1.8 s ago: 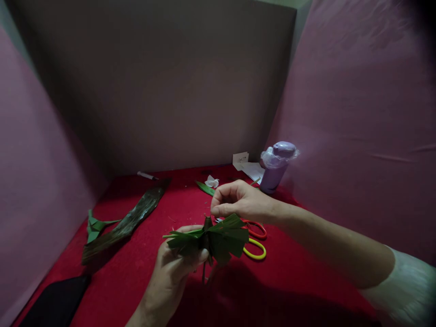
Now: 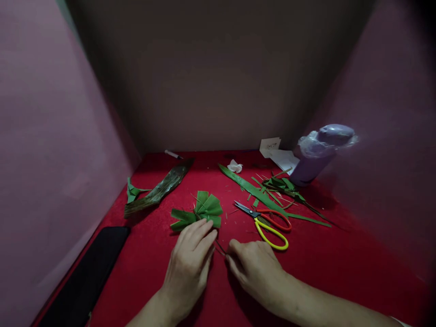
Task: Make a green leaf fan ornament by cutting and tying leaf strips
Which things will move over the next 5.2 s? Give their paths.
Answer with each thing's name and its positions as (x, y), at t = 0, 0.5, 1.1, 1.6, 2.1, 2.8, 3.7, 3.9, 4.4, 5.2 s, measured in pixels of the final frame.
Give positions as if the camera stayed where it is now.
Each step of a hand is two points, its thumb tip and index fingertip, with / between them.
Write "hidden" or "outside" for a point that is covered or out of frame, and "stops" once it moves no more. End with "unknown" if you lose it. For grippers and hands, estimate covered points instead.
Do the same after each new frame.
green leaf fan ornament: (198, 214) (200, 219) (198, 224) (198, 223) (198, 224) (199, 222) (200, 225) stops
left hand: (206, 248)/(221, 233) (201, 260)/(214, 243) (197, 264)/(214, 253) (191, 254)/(204, 237) (197, 251)/(204, 236) (200, 250)/(206, 235) stops
right hand: (231, 252)/(233, 258) (238, 265)/(238, 269) (212, 240)/(201, 233) (211, 241)/(202, 233) (210, 242)/(204, 237) (211, 230)/(202, 219) (213, 230)/(202, 222) (212, 232)/(202, 222) (218, 230)/(203, 223) (219, 229)/(204, 223)

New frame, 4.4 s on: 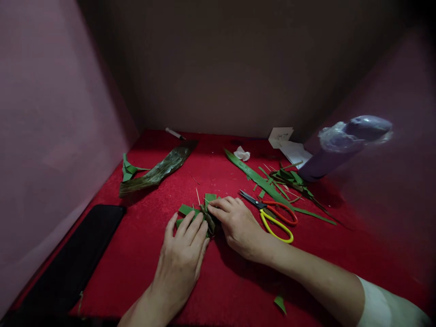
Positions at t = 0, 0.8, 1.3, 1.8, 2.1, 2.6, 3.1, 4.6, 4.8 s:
green leaf fan ornament: (204, 213) (205, 212) (204, 211) (204, 210) (205, 210) (205, 216) (208, 220) (214, 217) (213, 215)
left hand: (205, 238)/(212, 223) (204, 239)/(212, 221) (204, 240)/(213, 221) (204, 239)/(213, 221) (203, 240)/(212, 221) (188, 230)/(192, 215) (181, 212)/(172, 198) (207, 207)/(204, 195) (206, 206)/(203, 192)
right hand: (222, 219)/(207, 210) (222, 218)/(207, 210) (222, 218)/(207, 211) (221, 219)/(207, 212) (222, 221)/(208, 210) (222, 225)/(217, 213) (219, 240)/(232, 240) (226, 229)/(223, 219) (225, 229)/(223, 221)

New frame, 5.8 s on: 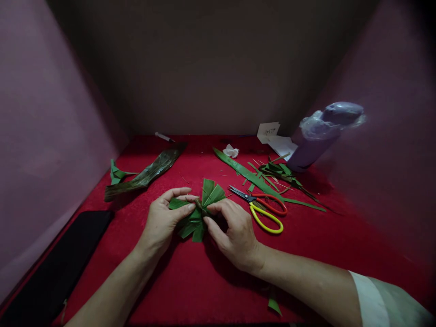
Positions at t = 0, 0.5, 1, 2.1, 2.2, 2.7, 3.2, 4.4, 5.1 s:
green leaf fan ornament: (200, 209) (199, 209) (199, 209) (198, 210) (198, 210) (198, 212) (193, 211) (191, 206) (192, 207)
left hand: (197, 203)/(190, 191) (196, 204)/(189, 191) (198, 205)/(190, 192) (198, 204)/(189, 191) (198, 204)/(190, 191) (197, 205)/(188, 190) (191, 203)/(182, 189) (185, 202)/(174, 186) (184, 204)/(173, 188)
right hand: (209, 219)/(209, 216) (211, 219)/(213, 219) (210, 217)/(212, 218) (209, 217)/(211, 218) (209, 217)/(211, 219) (211, 212)/(210, 212) (208, 225)/(211, 218) (213, 224)/(223, 223) (207, 228)/(205, 214)

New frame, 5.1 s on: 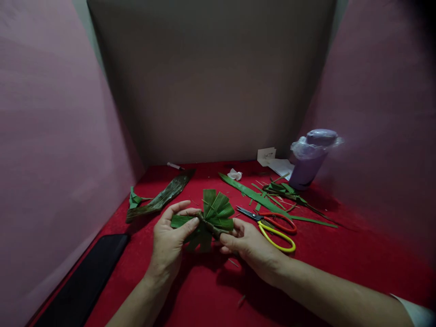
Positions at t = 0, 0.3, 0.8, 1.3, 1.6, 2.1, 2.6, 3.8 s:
green leaf fan ornament: (206, 221) (206, 221) (204, 221) (204, 222) (203, 222) (201, 220) (202, 226) (223, 279)
left hand: (199, 217)/(189, 204) (200, 218)/(190, 204) (197, 217)/(186, 204) (196, 218)/(187, 206) (197, 218)/(186, 205) (194, 217)/(184, 204) (192, 228)/(182, 207) (212, 295)/(223, 286)
right hand: (220, 238)/(217, 228) (219, 236)/(216, 238) (220, 239)/(221, 241) (218, 236)/(219, 239) (218, 236)/(222, 240) (222, 237)/(222, 238) (240, 198)/(236, 198) (241, 292)/(236, 295)

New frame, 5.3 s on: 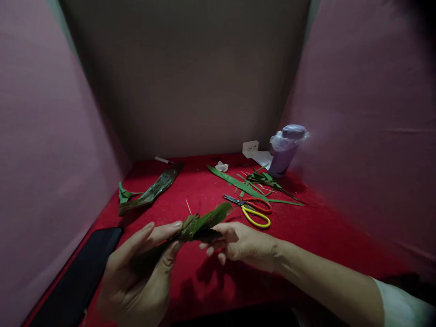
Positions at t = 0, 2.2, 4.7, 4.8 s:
green leaf fan ornament: (187, 231) (201, 203) (207, 205) (207, 205)
left hand: (175, 239)/(152, 225) (198, 202)/(198, 192) (201, 202)/(205, 198) (206, 206)/(208, 200)
right hand: (225, 255)/(205, 241) (242, 207)/(230, 200) (250, 224)/(241, 237) (244, 207)/(235, 205)

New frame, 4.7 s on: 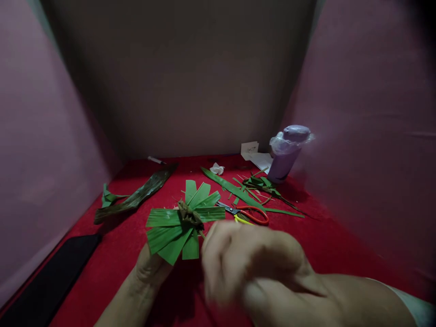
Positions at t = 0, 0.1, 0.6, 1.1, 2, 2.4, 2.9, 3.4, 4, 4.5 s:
green leaf fan ornament: (186, 220) (186, 221) (188, 221) (187, 220) (191, 222) (208, 210) (204, 210) (202, 217) (191, 212) (194, 212)
left hand: (178, 217)/(185, 211) (183, 222)/(188, 213) (187, 222)/(191, 214) (188, 221)/(190, 213) (192, 226)/(190, 213) (188, 218)/(183, 208) (188, 214)/(191, 207) (190, 217)/(192, 210) (183, 215)/(178, 202) (186, 217)/(181, 203)
right hand: (217, 273)/(202, 294) (220, 234)/(209, 232) (203, 226)/(204, 219) (204, 226)/(202, 219) (202, 224)/(205, 217) (209, 206)/(210, 210) (209, 207)/(208, 210) (207, 213)/(205, 214) (203, 223)/(207, 222) (204, 221)/(209, 225)

